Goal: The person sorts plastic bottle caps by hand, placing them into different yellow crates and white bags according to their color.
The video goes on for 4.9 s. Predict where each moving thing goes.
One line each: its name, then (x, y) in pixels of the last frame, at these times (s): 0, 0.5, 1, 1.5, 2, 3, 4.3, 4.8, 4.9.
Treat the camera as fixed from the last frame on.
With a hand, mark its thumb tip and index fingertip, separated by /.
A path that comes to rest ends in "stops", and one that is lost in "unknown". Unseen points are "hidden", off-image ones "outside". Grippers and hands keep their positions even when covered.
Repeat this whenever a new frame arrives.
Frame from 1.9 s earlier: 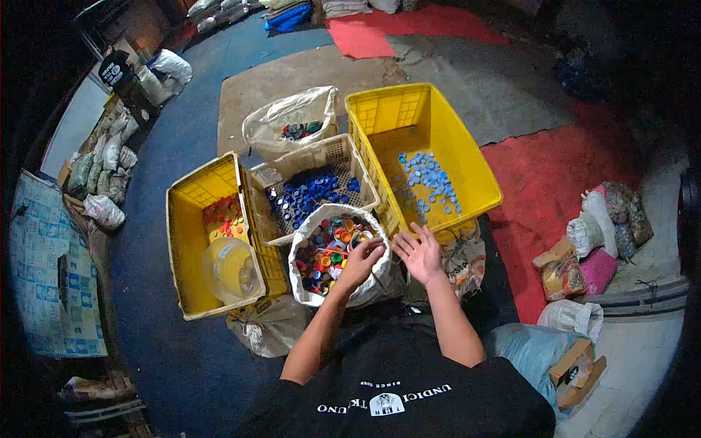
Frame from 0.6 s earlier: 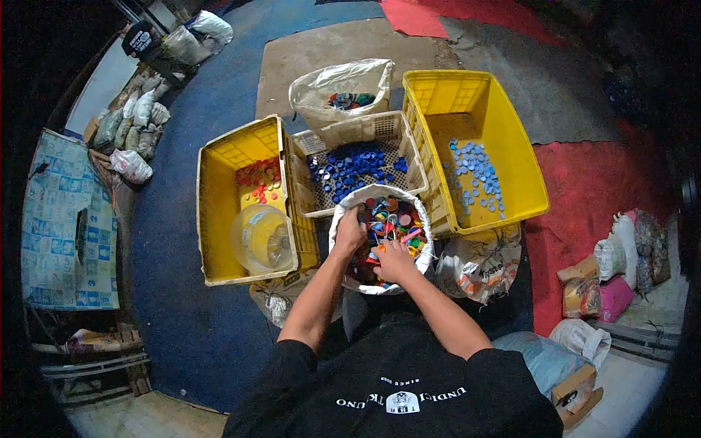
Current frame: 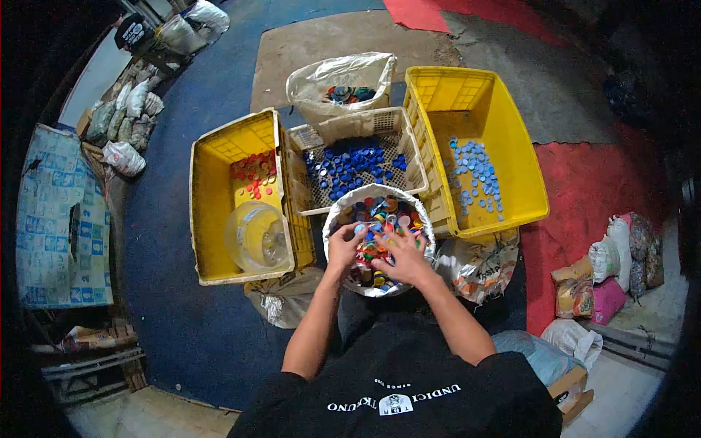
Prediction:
light blue bottle cap: (359, 229) (380, 242) (403, 257) (427, 268) (420, 268) (424, 262) hidden hidden hidden
left hand: (364, 230)/(362, 225) (377, 268)/(374, 258) (371, 265)/(368, 259) (380, 233)/(374, 228) (400, 252)/(396, 248) (361, 216)/(354, 216) (388, 267)/(378, 259) (382, 288)/(374, 279) (376, 280)/(370, 273)
right hand: (376, 264)/(379, 239) (381, 258)/(377, 252) (405, 262)/(400, 250) (434, 267)/(426, 256) (427, 256)/(417, 254) (425, 249)/(416, 249) (413, 241)/(409, 236) (372, 212)/(367, 207) (375, 211)/(371, 207)

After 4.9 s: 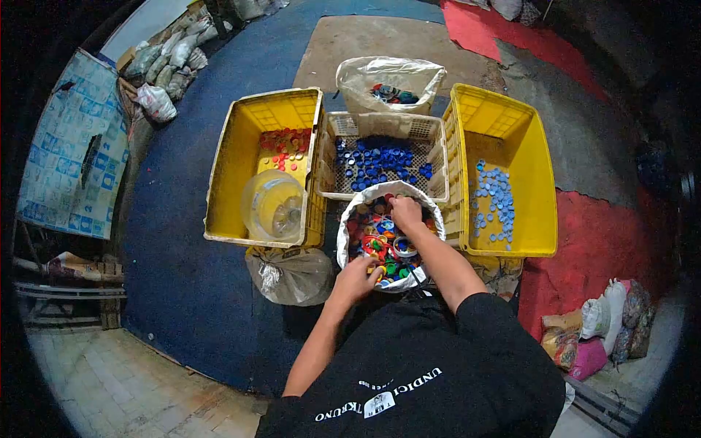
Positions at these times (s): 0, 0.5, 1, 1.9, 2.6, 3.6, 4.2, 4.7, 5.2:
red bottle cap: hidden hidden (379, 219) (346, 237) (335, 242) hidden hidden hidden hidden
left hand: (381, 270)/(377, 264) (376, 217)/(373, 215) (382, 222)/(374, 209) (341, 237)/(351, 235) (326, 237)/(337, 240) (319, 230)/(328, 230) (336, 232)/(340, 230) (327, 245)/(332, 244) (345, 237)/(346, 232)
right hand: (395, 208)/(391, 203) (424, 241)/(419, 244) (407, 213)/(405, 223) (384, 209)/(387, 209) (367, 220)/(365, 223) (403, 238)/(408, 232) (370, 236)/(372, 227) (362, 230)/(359, 228) (387, 234)/(389, 231)

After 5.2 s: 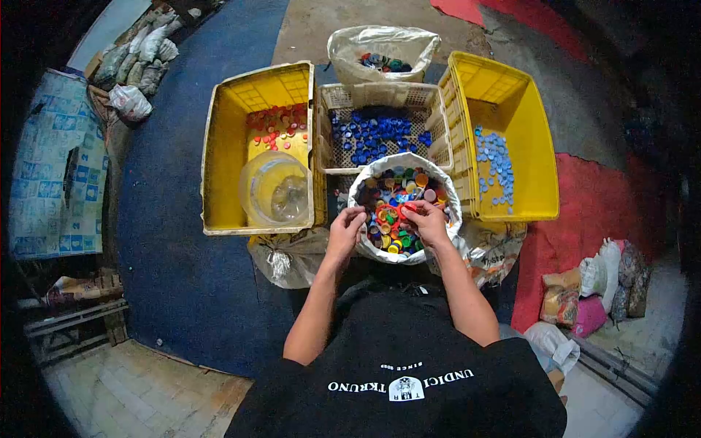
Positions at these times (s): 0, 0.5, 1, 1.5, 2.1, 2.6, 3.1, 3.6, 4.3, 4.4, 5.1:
handful of red caps: (409, 207) (400, 216) (374, 244) hidden hidden hidden hidden (365, 239) hidden hidden hidden
left hand: (364, 215)/(363, 210) (391, 227)/(390, 208) (369, 226)/(379, 226) (332, 221)/(338, 225) (402, 223)/(403, 221) (400, 231)/(387, 233) (398, 223)/(394, 222) (360, 231)/(363, 236) (285, 188)/(297, 184) (318, 206)/(323, 200) (369, 269)/(365, 257)
right hand: (405, 209)/(406, 205) (396, 218)/(393, 214) (387, 248)/(384, 228) (420, 224)/(417, 221) (411, 223)/(415, 217) (412, 227)/(416, 221) (418, 216)/(422, 209) (365, 229)/(364, 229) (366, 198)/(365, 187) (402, 206)/(401, 198) (396, 215)/(395, 208)

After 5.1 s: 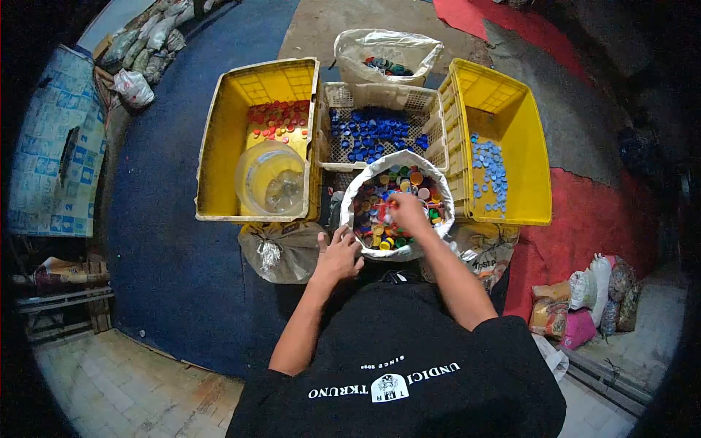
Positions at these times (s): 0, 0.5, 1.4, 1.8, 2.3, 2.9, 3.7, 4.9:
red plastic ring handle: (384, 210) (406, 187) (408, 185) (407, 194) (376, 211) (288, 187) stops
left hand: (361, 261)/(357, 248) (357, 263)/(358, 253) (364, 259)/(363, 246) (381, 201)/(380, 191) (359, 219)/(359, 220) (302, 201)/(307, 197) (366, 234)/(360, 230) (358, 219)/(359, 216)
right hand: (390, 208)/(389, 202) (401, 210)/(400, 199) (410, 200)/(414, 195) (428, 199)/(424, 196) (392, 200)/(393, 194) (407, 207)/(407, 205) (390, 222)/(393, 218) (384, 216)/(388, 206)

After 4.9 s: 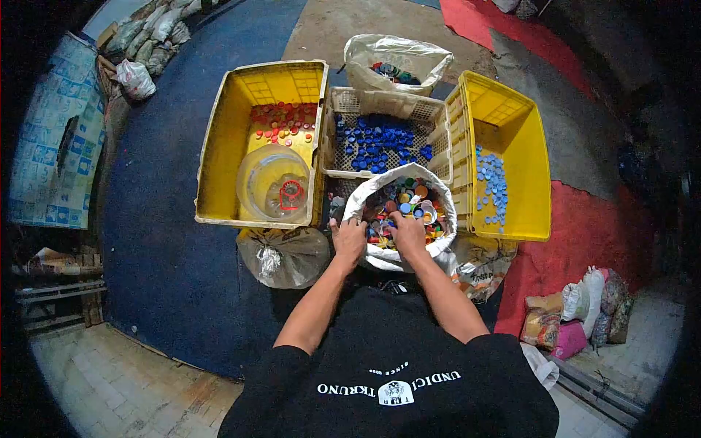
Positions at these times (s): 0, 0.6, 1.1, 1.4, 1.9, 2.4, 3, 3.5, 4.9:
handful of dark blue caps: hidden (365, 221) (346, 245) (338, 253) (341, 252) (364, 244) (398, 203) hidden hidden
left hand: (362, 230)/(363, 227) (359, 213)/(366, 210) (340, 224)/(350, 229) (336, 232)/(342, 235) (338, 232)/(345, 235) (356, 223)/(373, 224) (386, 183)/(405, 187) (374, 202)/(377, 198) (372, 229)/(370, 230)
right hand: (388, 228)/(393, 219) (407, 217)/(413, 213) (410, 214)/(410, 206) (393, 181)/(381, 171) (395, 185)/(396, 183) (412, 201)/(413, 193) (407, 201)/(408, 196) (421, 212)/(424, 203) (435, 235)/(435, 229)

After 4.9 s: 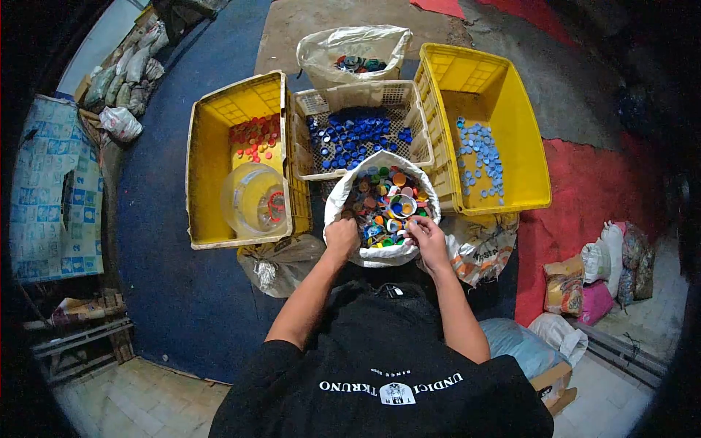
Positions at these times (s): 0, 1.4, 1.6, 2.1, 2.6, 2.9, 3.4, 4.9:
handful of light blue caps: hidden (365, 227) (371, 229) (361, 233) hidden hidden hidden (401, 223)
left hand: (352, 228)/(351, 229) (366, 234)/(359, 219) (375, 236)/(371, 221) (359, 219)/(367, 220) (376, 225)/(374, 219) (365, 217)/(367, 217) (357, 218)/(366, 217) (398, 206)/(411, 205)
right hand: (411, 225)/(412, 218) (408, 202)/(390, 211) (394, 204)/(382, 206) (372, 212)/(367, 208) (387, 202)/(380, 197) (376, 213)/(376, 205) (387, 208)/(382, 207) (426, 225)/(428, 217)

